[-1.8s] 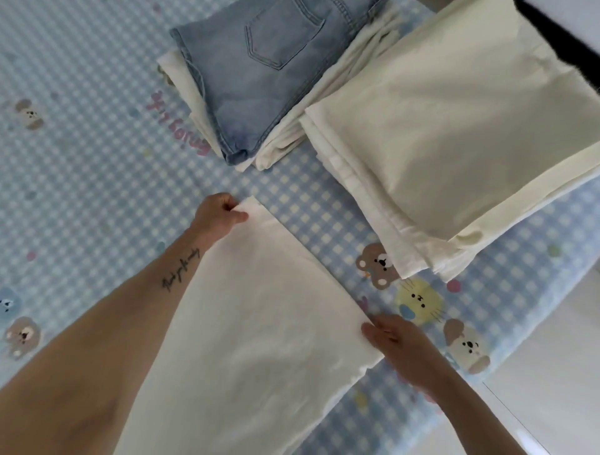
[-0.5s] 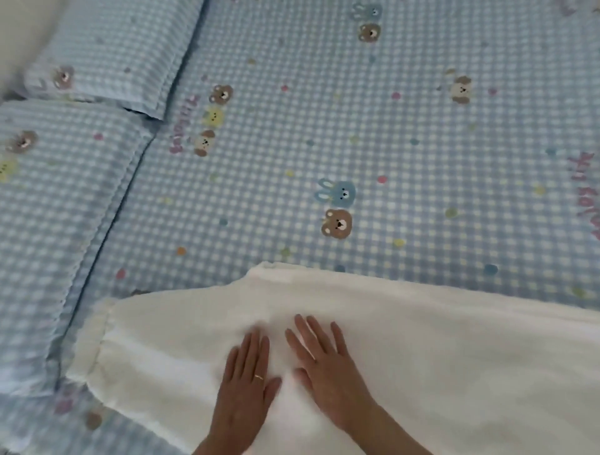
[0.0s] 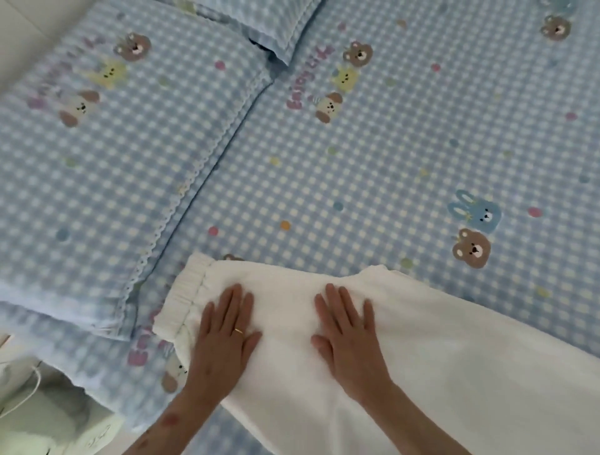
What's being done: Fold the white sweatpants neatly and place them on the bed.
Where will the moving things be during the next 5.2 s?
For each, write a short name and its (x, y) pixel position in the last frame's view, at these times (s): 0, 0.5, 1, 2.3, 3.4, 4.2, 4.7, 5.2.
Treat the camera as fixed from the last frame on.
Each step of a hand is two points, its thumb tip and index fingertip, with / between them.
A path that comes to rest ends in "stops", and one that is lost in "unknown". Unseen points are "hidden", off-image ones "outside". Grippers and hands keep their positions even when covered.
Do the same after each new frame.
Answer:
white sweatpants: (412, 366) (367, 360) (453, 418) outside outside outside (439, 416) outside
left hand: (253, 325)/(243, 298) (198, 311)/(182, 305) (319, 446)/(291, 376) (430, 385)/(417, 341) outside (449, 290)/(478, 302) (381, 380)/(340, 334) (443, 426)/(393, 376)
right hand: (319, 335)/(322, 300) (256, 368)/(272, 327) (320, 341)/(321, 339) (474, 426)/(489, 395) outside outside (538, 450)/(579, 442) outside

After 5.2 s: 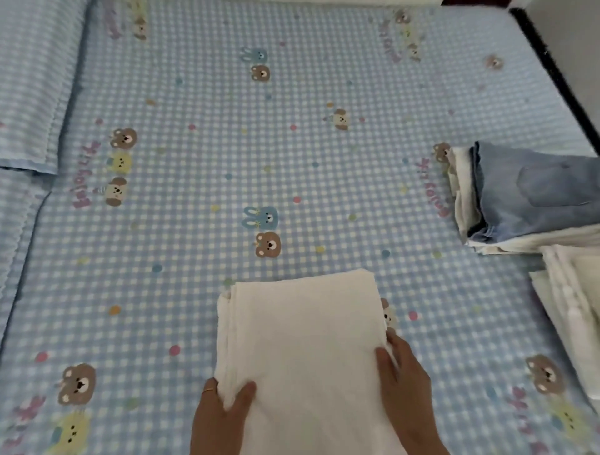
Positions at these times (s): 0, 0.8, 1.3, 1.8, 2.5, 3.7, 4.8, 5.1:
white sweatpants: (305, 371) outside outside outside outside (505, 210) (473, 55) (451, 53)
clothes stack with denim shorts: (534, 197) (534, 197) (534, 197) (534, 197) (534, 197) (478, 225) (447, 43) (420, 47)
right hand: (380, 351)/(384, 333) outside outside outside outside (532, 165)/(494, 168) outside outside/(457, 2)

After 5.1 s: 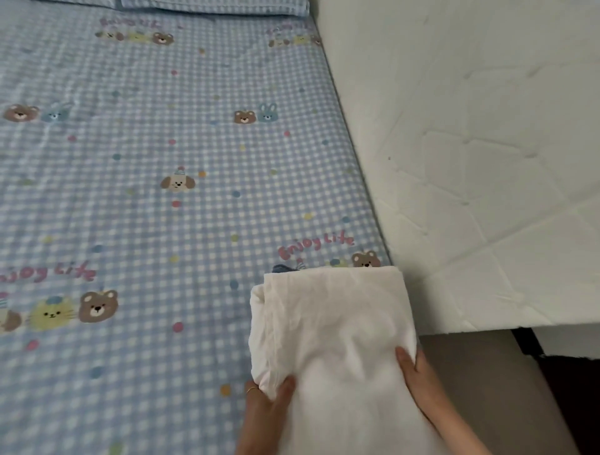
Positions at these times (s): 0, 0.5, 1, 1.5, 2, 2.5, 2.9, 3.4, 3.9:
white sweatpants: (342, 366) (330, 335) stops
stack of folded cream clothes: outside outside outside outside outside outside outside outside (140, 394)
left hand: (292, 379)/(261, 374) (328, 389)/(302, 353) (170, 420)/(161, 390) outside outside outside outside outside (64, 398)/(72, 381)
right hand: (395, 351)/(401, 342) (342, 354)/(354, 337) (230, 372)/(249, 370) outside outside outside outside outside/(58, 392) (183, 363)/(214, 339)

